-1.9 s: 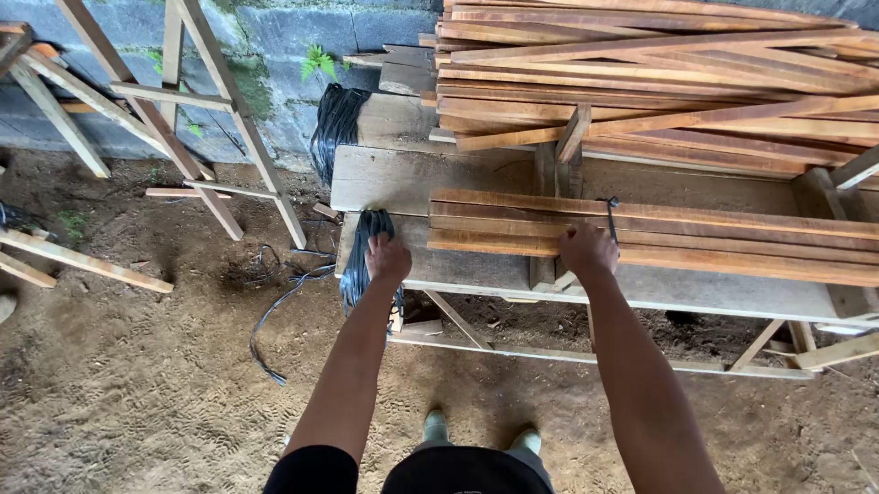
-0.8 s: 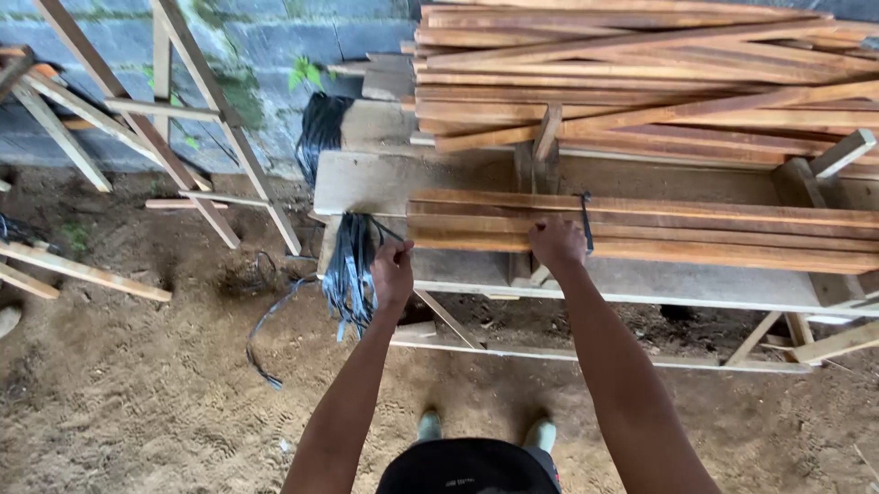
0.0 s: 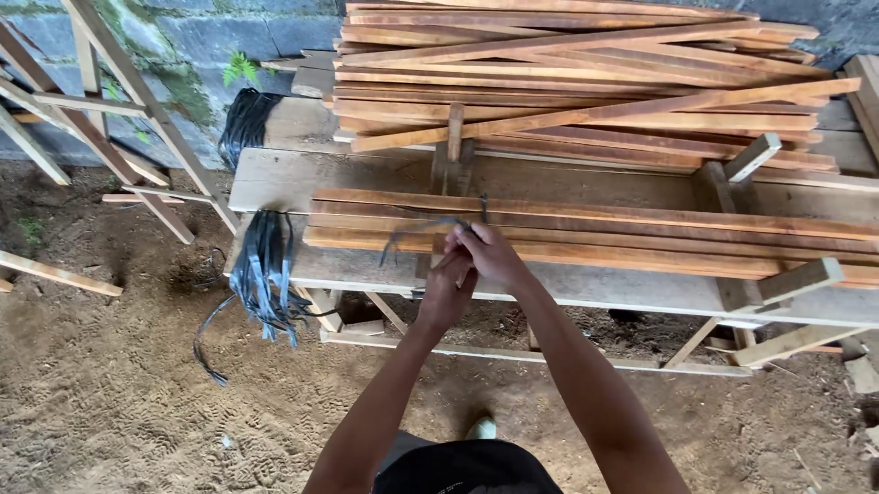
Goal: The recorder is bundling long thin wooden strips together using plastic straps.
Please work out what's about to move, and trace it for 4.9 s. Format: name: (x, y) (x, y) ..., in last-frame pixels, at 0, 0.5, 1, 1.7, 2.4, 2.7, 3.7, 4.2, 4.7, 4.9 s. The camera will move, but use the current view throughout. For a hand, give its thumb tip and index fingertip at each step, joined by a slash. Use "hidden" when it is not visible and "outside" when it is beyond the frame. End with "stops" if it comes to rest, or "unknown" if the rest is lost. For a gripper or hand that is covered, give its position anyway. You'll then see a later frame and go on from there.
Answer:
black plastic strap: (450, 222) (521, 248) (565, 234) (563, 162) (588, 139) (644, 143) (734, 157) (706, 157) (667, 196) (668, 190)
left hand: (476, 264)/(483, 266) (503, 241)/(510, 247) (531, 224)/(538, 221) (482, 146)/(487, 145) (480, 115)/(483, 118) (550, 115)/(553, 116) (697, 147)/(699, 149) (658, 174)/(643, 171) (692, 268)/(665, 218) (689, 278)/(666, 218)
right hand: (448, 229)/(446, 244) (538, 265)/(528, 267) (620, 249)/(608, 242) (670, 192)/(664, 182) (725, 166)/(727, 165) (767, 166)/(777, 155) (774, 166)/(772, 162) (759, 175)/(759, 176) (686, 203)/(687, 204) (687, 195)/(685, 199)

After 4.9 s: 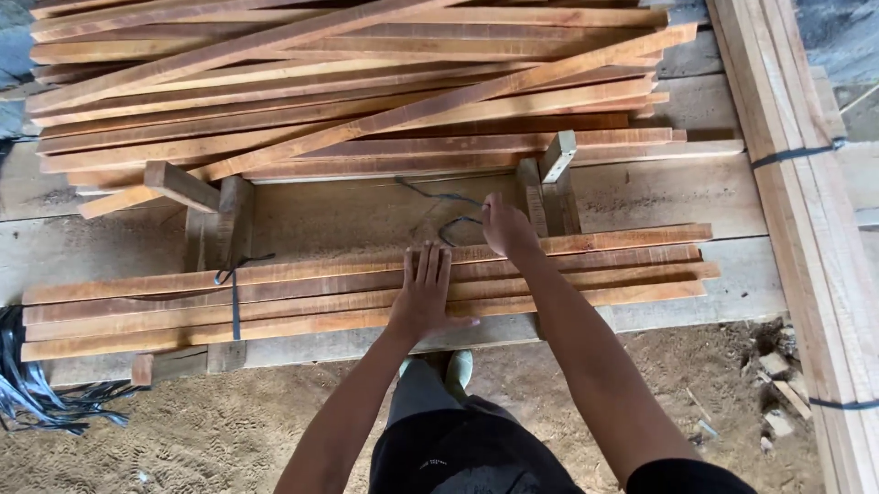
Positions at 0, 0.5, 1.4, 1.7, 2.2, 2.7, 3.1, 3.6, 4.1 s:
black plastic strap: (467, 206) (456, 215) (457, 213) (454, 210) (467, 209) (501, 237) (506, 246) (494, 246) (498, 284)
left hand: (474, 324)/(449, 252) (465, 321)/(451, 252) (472, 325)/(473, 316) (478, 310)/(483, 304) (473, 315)/(480, 304) (473, 316)/(475, 299) (475, 331)/(481, 306) (489, 341)/(494, 324) (502, 274)/(504, 274)
right hand: (486, 211)/(489, 213) (487, 224)/(489, 220) (481, 235)/(482, 239) (477, 234)/(482, 243) (486, 210)/(491, 220) (498, 252)/(503, 233) (515, 296)/(514, 275) (501, 287)/(506, 285) (503, 253)/(508, 259)

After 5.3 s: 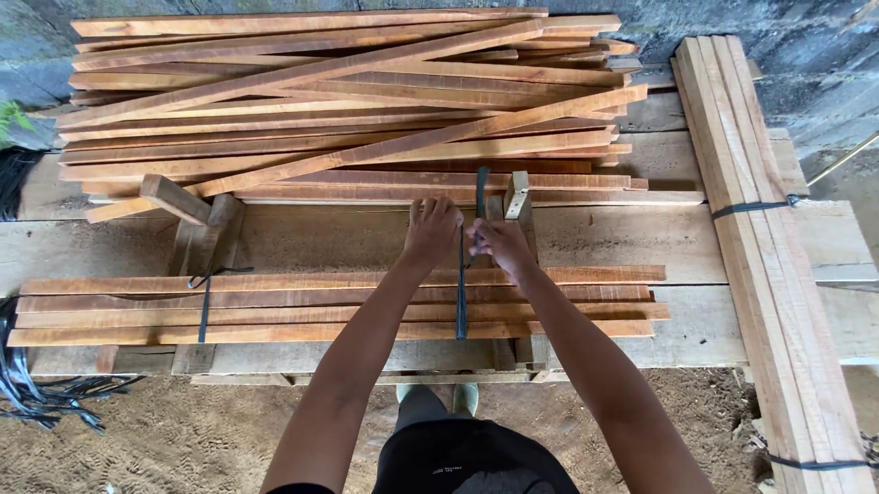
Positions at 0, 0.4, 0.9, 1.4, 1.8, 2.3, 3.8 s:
left hand: (456, 222)/(452, 219) (458, 221)/(454, 223) (483, 261)/(479, 255) (470, 254)/(477, 261) (464, 249)/(471, 269) (459, 247)/(469, 265) (470, 247)/(454, 244)
right hand: (475, 220)/(468, 230) (463, 256)/(458, 254) (500, 222)/(498, 231) (488, 249)/(489, 247) (474, 252)/(477, 265) (472, 255)/(468, 252) (474, 246)/(474, 238)

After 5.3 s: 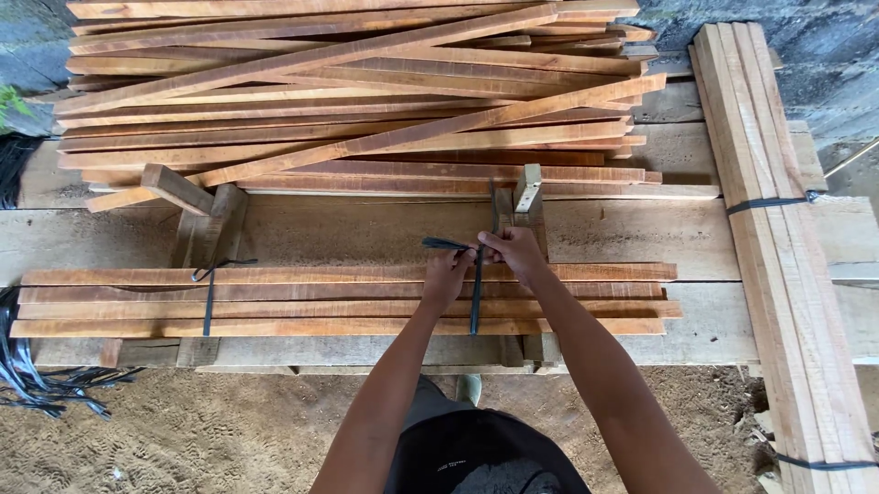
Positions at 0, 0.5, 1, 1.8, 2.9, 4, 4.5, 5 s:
black plastic strap: (477, 281) (476, 281) (479, 280) (478, 283) (471, 271) (469, 264) (470, 271) (470, 275)
left hand: (471, 249)/(470, 237) (469, 247)/(468, 239) (468, 246)/(475, 245) (463, 274)/(477, 279) (466, 272)/(475, 295) (459, 258)/(468, 281) (461, 275)/(476, 298) (459, 270)/(477, 290)
right hand: (483, 235)/(489, 248) (482, 245)/(482, 244) (487, 236)/(489, 248) (483, 232)/(483, 243) (480, 211)/(480, 230) (464, 216)/(469, 235) (463, 218)/(469, 235) (454, 227)/(463, 243)

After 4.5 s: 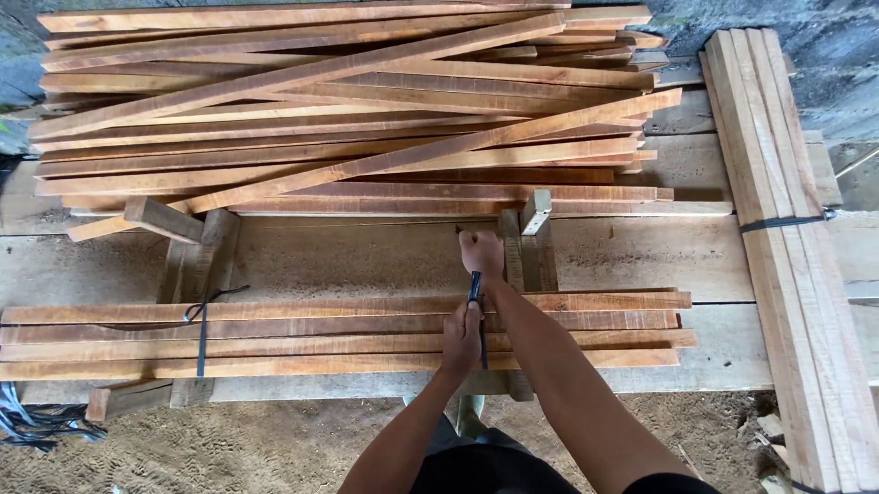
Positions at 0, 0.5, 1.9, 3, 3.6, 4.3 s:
black plastic strap: (477, 292) (476, 294) (478, 303) (475, 310) (468, 300) (466, 307)
right hand: (467, 234)/(475, 253) (458, 241)/(468, 258) (460, 245)/(467, 262) (458, 250)/(465, 269) (464, 238)/(465, 258) (454, 248)/(462, 265)

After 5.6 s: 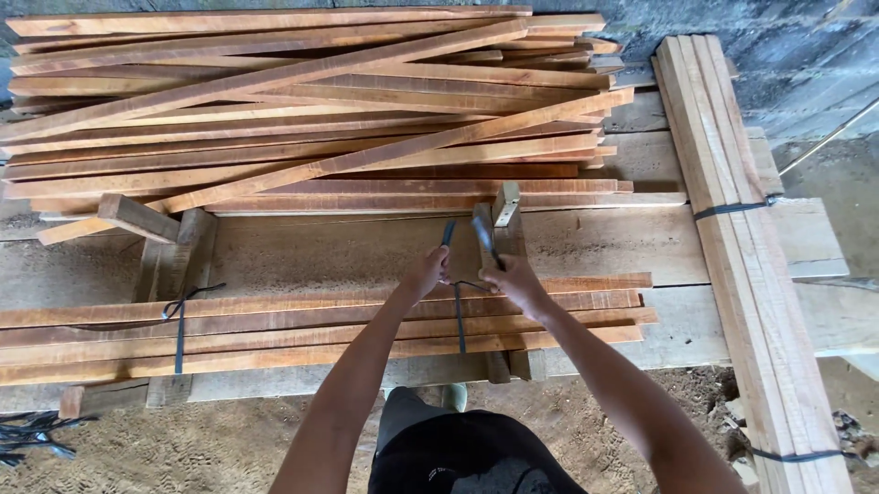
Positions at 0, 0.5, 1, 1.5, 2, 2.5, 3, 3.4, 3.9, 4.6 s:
left hand: (448, 246)/(444, 263) (436, 238)/(444, 257) (443, 270)/(441, 276) (450, 256)/(451, 268) (457, 250)/(456, 259) (461, 260)/(462, 257) (462, 265)/(456, 262) (456, 266)/(452, 262) (454, 265)/(445, 265) (454, 275)/(436, 256)
right hand: (482, 277)/(489, 280) (471, 302)/(457, 282) (475, 295)/(457, 275) (470, 299)/(455, 281) (478, 295)/(465, 283) (494, 245)/(487, 259) (451, 221)/(448, 231) (453, 242)/(450, 233) (453, 283)/(446, 266) (458, 274)/(452, 266)

